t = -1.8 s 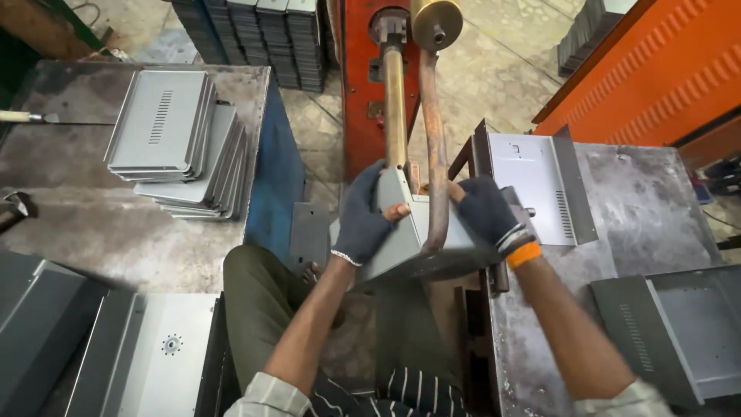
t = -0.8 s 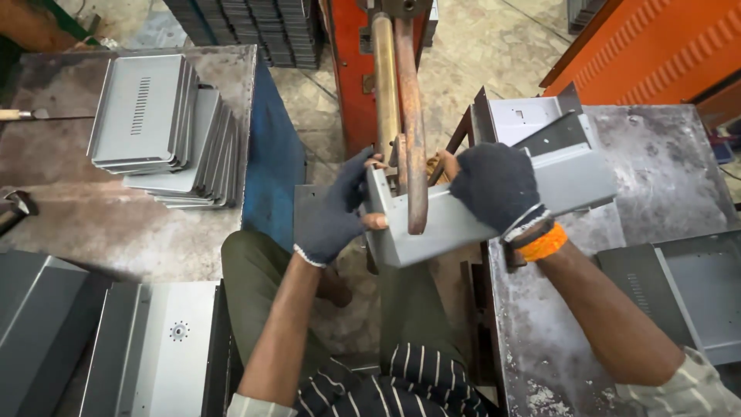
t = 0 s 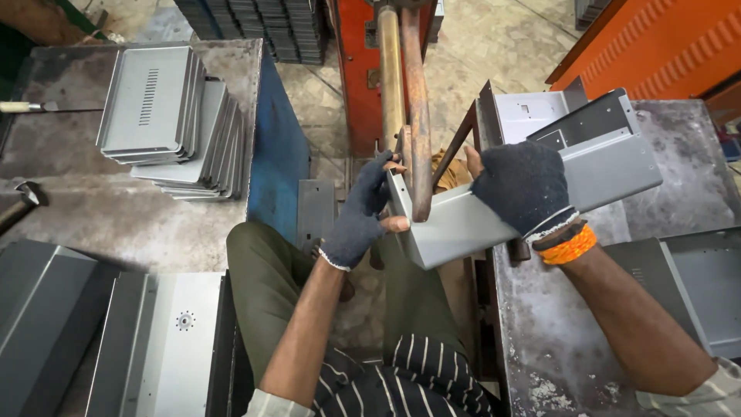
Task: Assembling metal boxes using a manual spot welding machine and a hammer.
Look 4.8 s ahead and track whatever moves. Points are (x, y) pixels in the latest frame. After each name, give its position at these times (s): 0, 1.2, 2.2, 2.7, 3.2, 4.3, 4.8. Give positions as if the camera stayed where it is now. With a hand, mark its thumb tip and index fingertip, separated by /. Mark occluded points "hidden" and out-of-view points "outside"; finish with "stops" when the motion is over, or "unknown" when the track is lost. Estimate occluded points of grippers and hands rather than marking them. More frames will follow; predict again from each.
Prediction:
grey metal box with vented ends: (521, 183) (507, 146) (475, 294) (393, 316) (306, 183) (306, 176) (310, 167)
left hand: (412, 229)/(393, 155) (402, 198)/(380, 134) (287, 233)/(321, 211) (358, 217)/(352, 252) (383, 146)/(360, 152) (384, 153)/(363, 164) (384, 162)/(367, 167)
right hand: (466, 153)/(491, 177) (452, 119)/(475, 140) (465, 213)/(484, 236) (568, 246)/(515, 227) (424, 218)/(437, 154) (418, 233)/(438, 180) (420, 236)/(438, 188)

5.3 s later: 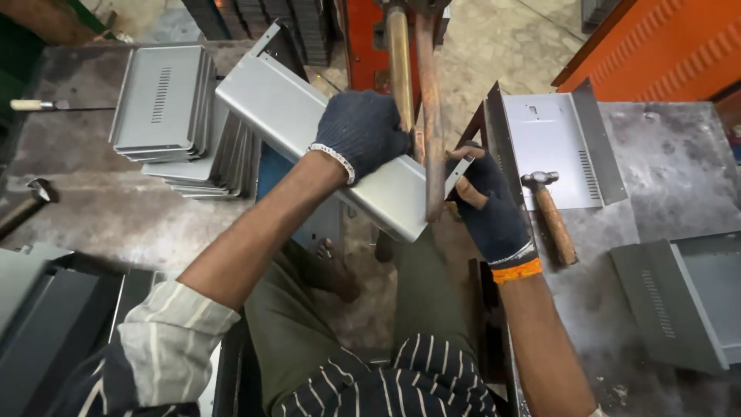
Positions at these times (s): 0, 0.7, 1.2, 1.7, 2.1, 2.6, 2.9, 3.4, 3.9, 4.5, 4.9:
grey metal box with vented ends: (338, 139) (335, 145) (363, 249) (540, 349) outside outside outside hidden hidden hidden hidden
grey folded metal box body with ring of holes: (145, 290) (145, 290) (145, 290) (145, 290) (145, 290) (145, 290) (145, 290) (167, 368) (162, 351) (240, 247) (291, 201)
left hand: (406, 137)/(389, 134) (407, 159)/(389, 155) (412, 211)/(389, 219) (653, 375)/(609, 375) (686, 416)/(740, 404) (604, 337)/(603, 323) (473, 257)/(488, 243) (251, 299)/(227, 301) (260, 312)/(246, 304) (313, 170)/(311, 130) (218, 98)/(184, 92)
right hand: (454, 181)/(455, 156) (455, 204)/(457, 179) (466, 267)/(471, 204) (632, 265)/(593, 266) outside outside (458, 268)/(461, 266) (330, 292)/(332, 286) (270, 339)/(213, 287) (328, 286)/(359, 230) (341, 273)/(376, 232)

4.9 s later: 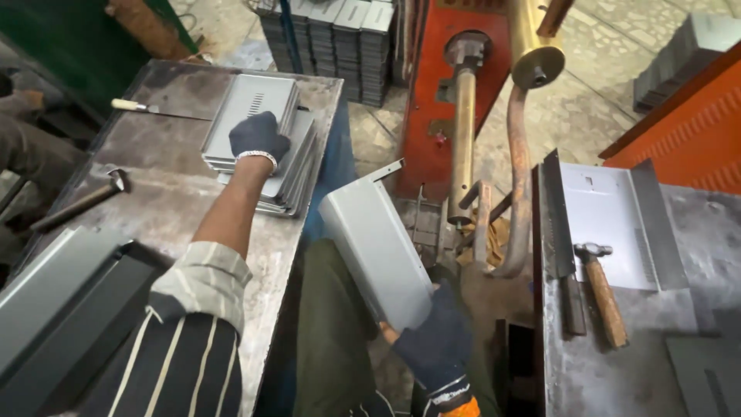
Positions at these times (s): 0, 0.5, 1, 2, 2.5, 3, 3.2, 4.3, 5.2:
grey folded metal box body with ring of holes: (376, 253) (371, 278) (429, 369) (554, 249) (553, 248) (551, 245) (565, 232) (575, 184) (537, 224)
grey vented end panel: (251, 116) (259, 230) (289, 270) (386, 261) (420, 273) (422, 256) (434, 257) (443, 202) (437, 292)
left hand: (292, 133)/(265, 123) (258, 264)/(278, 258) (297, 278)/(333, 262) (377, 268)/(399, 282) (404, 271)/(432, 276) (414, 260)/(436, 265) (468, 329)/(423, 253) (481, 291)/(429, 203) (388, 223)/(373, 192)
right hand: (383, 324)/(425, 289) (371, 321)/(421, 288) (442, 322)/(525, 299) (543, 308)/(531, 280) (518, 318)/(504, 297) (520, 321)/(510, 299) (532, 305)/(518, 283) (535, 250)/(517, 230) (512, 313)/(523, 294)

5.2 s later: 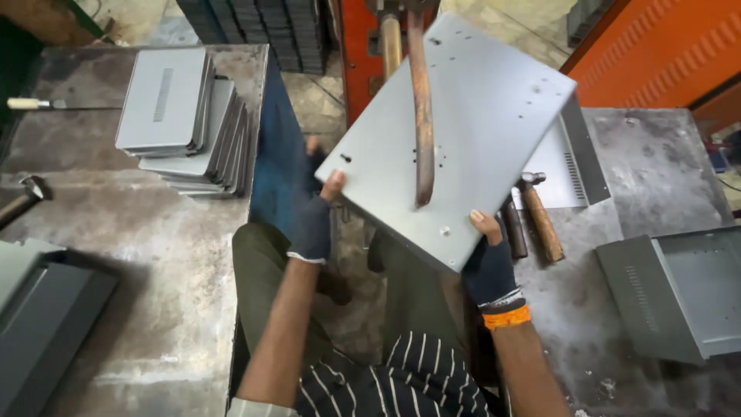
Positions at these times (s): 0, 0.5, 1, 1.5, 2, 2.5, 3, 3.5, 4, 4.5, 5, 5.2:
grey folded metal box body with ring of holes: (449, 141) (442, 148) (486, 134) (489, 131) (494, 131) (496, 133) (506, 126) (498, 127) (458, 131) (439, 129) (402, 116) (421, 115)
grey vented end panel: (388, 234) (405, 248) (463, 233) (471, 231) (471, 234) (468, 237) (478, 235) (487, 233) (438, 234) (411, 227) (377, 219) (406, 217)
left hand: (330, 174)/(313, 147) (355, 204)/(341, 162) (391, 199)/(401, 172) (396, 200)/(408, 177) (393, 200)/(406, 176) (398, 208)/(404, 186) (432, 218)/(424, 177) (422, 217)/(398, 175) (377, 216)/(361, 180) (342, 198)/(332, 176) (304, 193)/(306, 189) (341, 201)/(329, 179)
right hand: (460, 243)/(468, 224) (490, 185)/(471, 166) (546, 158)/(514, 152) (551, 160)/(520, 151) (555, 163)/(530, 153) (555, 172)/(528, 158) (570, 152)/(542, 137) (564, 159)/(532, 136) (520, 166)/(493, 152) (499, 163)/(474, 150) (455, 149)/(439, 144) (495, 159)/(477, 157)

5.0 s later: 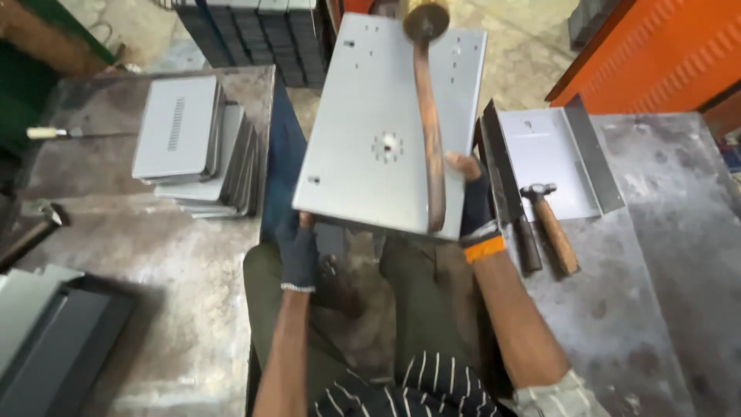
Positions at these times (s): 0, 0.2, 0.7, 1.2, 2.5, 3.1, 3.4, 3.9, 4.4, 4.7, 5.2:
grey folded metal box body with ring of holes: (394, 127) (413, 125) (411, 201) (479, 193) (530, 193) (518, 176) (513, 167) (515, 171) (509, 272) (400, 319) (334, 223)
grey vented end panel: (376, 231) (405, 226) (367, 239) (392, 213) (414, 233) (405, 213) (400, 211) (408, 221) (381, 285) (397, 298) (440, 248)
left hand: (303, 209)/(305, 204) (340, 215)/(327, 194) (389, 202)/(333, 176) (409, 190)/(380, 142) (426, 241)/(406, 176) (418, 213)/(396, 153) (367, 178)/(389, 149) (361, 187)/(397, 166) (318, 246)/(355, 221) (306, 261)/(338, 253) (409, 220)/(385, 232)
right hand: (448, 157)/(432, 152) (490, 164)/(472, 162) (476, 198)/(494, 178) (455, 151)/(470, 170) (475, 168)/(496, 188) (466, 145)/(487, 165) (460, 141)/(484, 160) (459, 146)/(483, 163) (454, 234)/(471, 254) (502, 268)/(485, 287) (477, 257)/(469, 217)

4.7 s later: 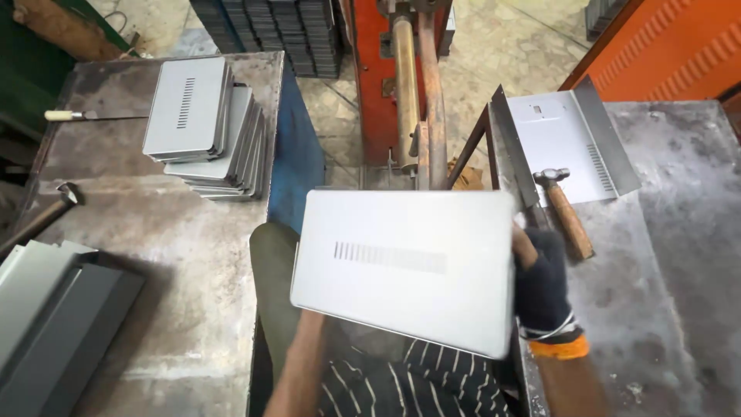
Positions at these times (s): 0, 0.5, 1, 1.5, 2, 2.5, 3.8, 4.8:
grey folded metal box body with ring of holes: (405, 284) (344, 185) (334, 147) (336, 152) (336, 157) (344, 135) (342, 150) (561, 346)
grey vented end panel: (403, 264) (447, 212) (456, 181) (457, 174) (456, 183) (459, 148) (456, 176) outside
left hand: (315, 228)/(347, 223) (417, 184)/(393, 198) (416, 148)/(399, 163) (417, 146)/(398, 160) (418, 170)/(409, 169) (427, 137)/(409, 140) (423, 157)/(408, 158) (715, 371)/(695, 377)
right hand: (508, 233)/(490, 254) (483, 221)/(476, 185) (437, 212)/(453, 167) (439, 202)/(450, 158) (443, 210)/(452, 167) (467, 159)/(470, 129) (475, 170)/(453, 163) outside

